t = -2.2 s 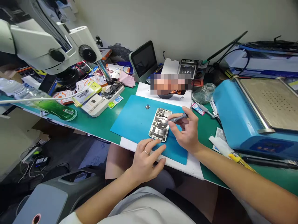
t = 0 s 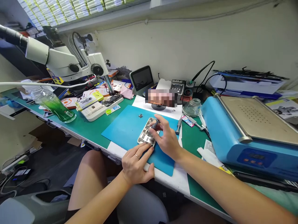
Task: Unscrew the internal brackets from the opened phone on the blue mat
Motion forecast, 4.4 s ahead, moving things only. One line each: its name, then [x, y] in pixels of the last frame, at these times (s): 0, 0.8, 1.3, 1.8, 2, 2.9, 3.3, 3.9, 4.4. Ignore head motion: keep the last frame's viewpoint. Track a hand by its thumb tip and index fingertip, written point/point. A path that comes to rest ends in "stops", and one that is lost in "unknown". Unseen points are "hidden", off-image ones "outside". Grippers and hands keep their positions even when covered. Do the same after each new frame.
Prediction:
grey precision screwdriver: [154, 126] [158, 125] [167, 119] [180, 113] [185, 116] [184, 113] [174, 122] stops
left hand: [152, 161]/[155, 148] [150, 162]/[155, 148] [152, 158]/[156, 148] [164, 123]/[163, 123] [171, 125]/[170, 125] [167, 133]/[164, 135] stops
right hand: [150, 130]/[151, 117] [153, 126]/[156, 111] [160, 122]/[168, 109] [172, 114]/[185, 103] [176, 115]/[190, 104] [178, 114]/[178, 108] [176, 120]/[169, 120] [176, 120]/[170, 119] [190, 122]/[193, 118]

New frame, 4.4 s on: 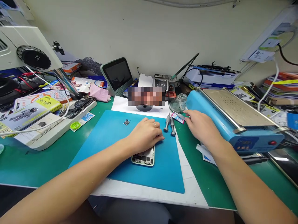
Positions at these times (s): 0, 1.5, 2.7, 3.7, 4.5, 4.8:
grey precision screwdriver: hidden [170, 121] [176, 121] [170, 126] stops
left hand: [163, 137]/[159, 138] [161, 123]/[162, 123] [158, 130]/[166, 124] [158, 123]/[160, 124] [158, 126]/[163, 128] [157, 127]/[164, 128]
right hand: [180, 118]/[182, 113] [166, 124]/[164, 113] [168, 122]/[171, 112] [165, 125]/[166, 118] stops

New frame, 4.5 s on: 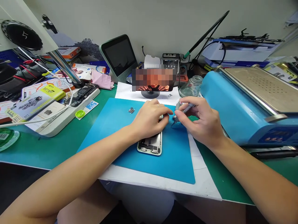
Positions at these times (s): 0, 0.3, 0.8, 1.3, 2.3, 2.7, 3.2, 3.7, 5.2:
grey precision screwdriver: [183, 112] [182, 111] [196, 105] [195, 103] [200, 103] stops
left hand: [166, 114]/[172, 116] [166, 114]/[173, 116] [172, 122]/[175, 119] [175, 115]/[175, 115] [175, 117]/[173, 119] [175, 117]/[173, 119] stops
right hand: [176, 112]/[178, 102] [176, 112]/[177, 103] [186, 105]/[195, 94] [194, 96]/[204, 91] [196, 98]/[210, 90] [197, 98]/[210, 91] [195, 99]/[209, 91] stops

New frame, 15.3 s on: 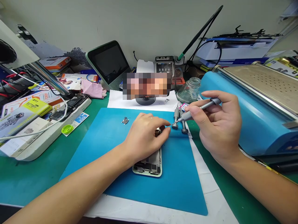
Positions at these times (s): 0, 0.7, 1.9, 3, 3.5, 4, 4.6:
grey precision screwdriver: [197, 111] [189, 120] [191, 117] [158, 135] [157, 133] [155, 137] [151, 143]
left hand: [168, 127]/[172, 127] [177, 130]/[176, 126] [144, 164]/[154, 150] unknown
right hand: [189, 107]/[203, 97] [178, 124]/[187, 104] [180, 119]/[192, 94] [160, 141]/[161, 116] [158, 140]/[159, 114] [155, 144]/[152, 120] [151, 151]/[144, 125]

